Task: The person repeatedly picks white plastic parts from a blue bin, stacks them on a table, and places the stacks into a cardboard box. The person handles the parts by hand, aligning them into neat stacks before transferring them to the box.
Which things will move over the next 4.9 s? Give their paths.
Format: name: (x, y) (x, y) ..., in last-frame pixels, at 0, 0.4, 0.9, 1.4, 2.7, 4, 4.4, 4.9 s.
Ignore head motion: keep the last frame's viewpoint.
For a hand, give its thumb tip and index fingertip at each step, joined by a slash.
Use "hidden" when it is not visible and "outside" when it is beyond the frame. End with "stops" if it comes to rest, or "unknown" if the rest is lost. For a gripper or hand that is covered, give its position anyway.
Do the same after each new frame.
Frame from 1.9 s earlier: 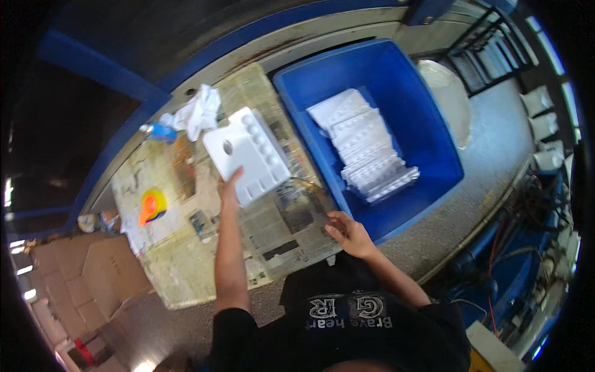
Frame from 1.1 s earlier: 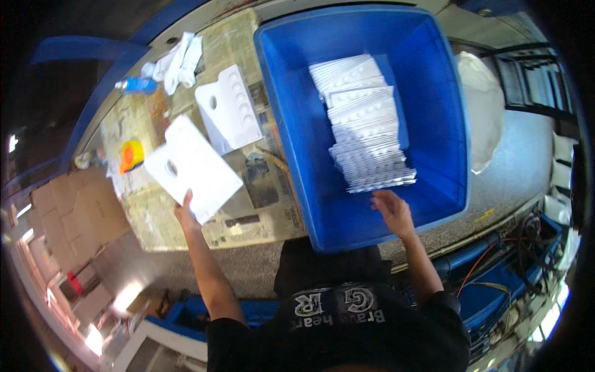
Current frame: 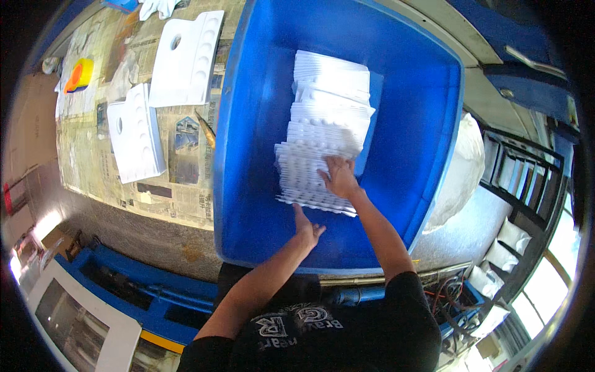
thick stack of white paint palettes: (314, 177) (312, 183) (317, 188) (330, 185) (94, 165) (98, 170) (89, 169) (105, 162)
left hand: (293, 201)/(302, 218) (302, 193)/(313, 197) (327, 213)/(321, 204) (346, 220)/(313, 200) (76, 167)/(88, 156) (93, 190)/(96, 158) (76, 184)/(89, 152) (95, 166)/(103, 154)
right hand: (321, 184)/(324, 159) (320, 184)/(326, 153) (330, 182)/(325, 166) (351, 186)/(350, 166) (88, 177)/(113, 147) (92, 192)/(106, 165) (84, 183)/(99, 165) (98, 164)/(109, 150)

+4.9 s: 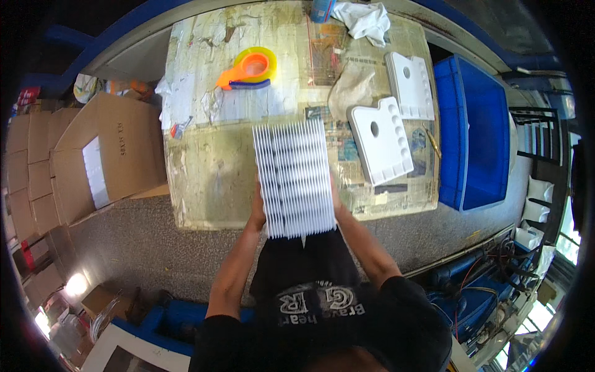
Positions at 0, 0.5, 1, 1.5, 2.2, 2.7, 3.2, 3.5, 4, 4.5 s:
thick stack of white paint palettes: (295, 179) (321, 182) (302, 231) (307, 234) (399, 209) (393, 166) (277, 187) (283, 191) (304, 184) (381, 138)
left hand: (265, 188)/(264, 176) (237, 167)/(227, 128) (241, 234)/(205, 145) (259, 221)/(243, 136) (509, 209)/(452, 77) (529, 157)/(420, 26) (236, 187)/(245, 170) (243, 193)/(255, 183) (265, 186)/(270, 172) (380, 134)/(351, 122)
right hand: (320, 174)/(315, 161) (335, 133)/(317, 119) (292, 159)/(256, 147) (288, 176)/(249, 167) (358, 126)/(318, 114) (366, 116)/(327, 104) (313, 161)/(309, 144) (313, 170)/(307, 161) (320, 209)/(329, 177) (393, 137)/(381, 146)

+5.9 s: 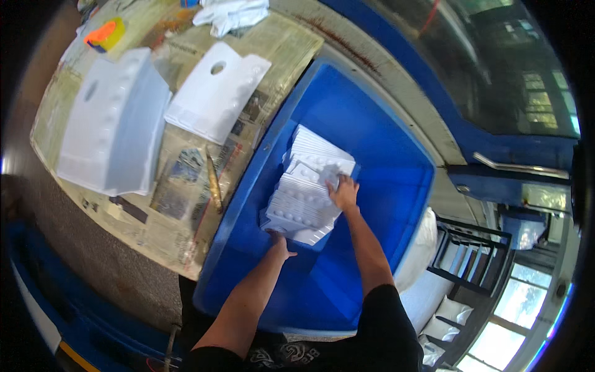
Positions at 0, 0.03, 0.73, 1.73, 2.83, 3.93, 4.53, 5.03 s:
thick stack of white paint palettes: (307, 188) (307, 187) (299, 207) (296, 239) (317, 205) (325, 229) (170, 333) (52, 237)
left hand: (272, 223)/(278, 233) (269, 225)/(277, 234) (268, 246)/(282, 242) (268, 243)/(277, 242) (216, 242)/(206, 240) (305, 207)/(293, 196) (83, 320)/(82, 290) (33, 239)/(38, 227)
right hand: (326, 188)/(338, 182) (324, 175)/(338, 168) (307, 199)/(311, 192) (317, 233)/(314, 215) (341, 177)/(353, 148) (346, 248)/(341, 236) (269, 369)/(265, 316) (60, 219)/(74, 213)

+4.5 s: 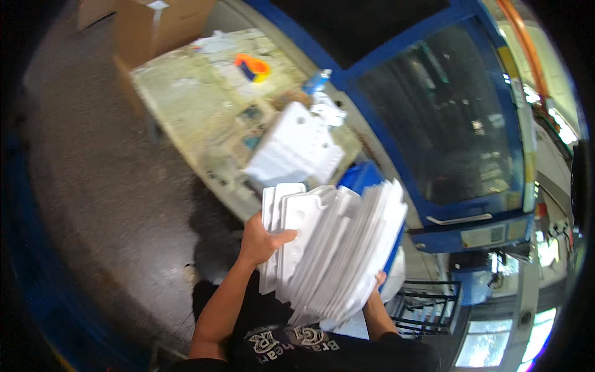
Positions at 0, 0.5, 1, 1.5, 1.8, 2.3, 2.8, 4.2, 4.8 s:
thick stack of white paint palettes: (333, 251) (185, 173) (190, 114) (185, 123) (187, 126) (189, 104) (196, 103) (191, 121) (208, 116)
left hand: (294, 230)/(287, 214) (142, 156)/(144, 152) (172, 79)/(169, 95) (192, 103)/(197, 117) (197, 97)/(203, 110) (197, 68)/(206, 81) (199, 67)/(209, 83) (168, 101)/(183, 89) (180, 98)/(184, 96)
right hand: (372, 275)/(357, 258) (235, 167)/(223, 173) (216, 119)/(212, 124) (193, 112)/(218, 133) (233, 133)/(225, 135) (223, 127)/(212, 126) (234, 116)/(229, 115) (233, 114)/(224, 119) (220, 123)/(221, 125)

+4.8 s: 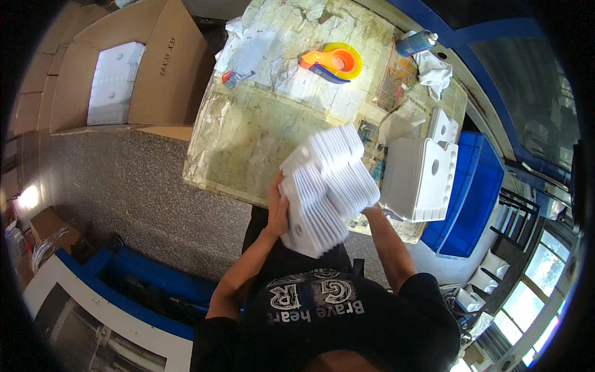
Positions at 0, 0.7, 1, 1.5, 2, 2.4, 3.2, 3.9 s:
thick stack of white paint palettes: (327, 189) (303, 146) (297, 149) (310, 152) (307, 174) (287, 159) (319, 209) (307, 203)
left hand: (286, 197)/(280, 174) (261, 129)/(265, 128) (259, 135)/(261, 135) (245, 154)/(261, 150) (256, 157)/(262, 144) (245, 151)/(255, 146) (289, 175)/(299, 176) (282, 171)/(293, 172)
right hand: (344, 188)/(338, 173) (350, 139)/(331, 147) (332, 137)/(323, 136) (343, 167)/(333, 155) (348, 166)/(332, 151) (341, 166)/(343, 137) (339, 245)/(390, 204) (366, 177)/(341, 171)

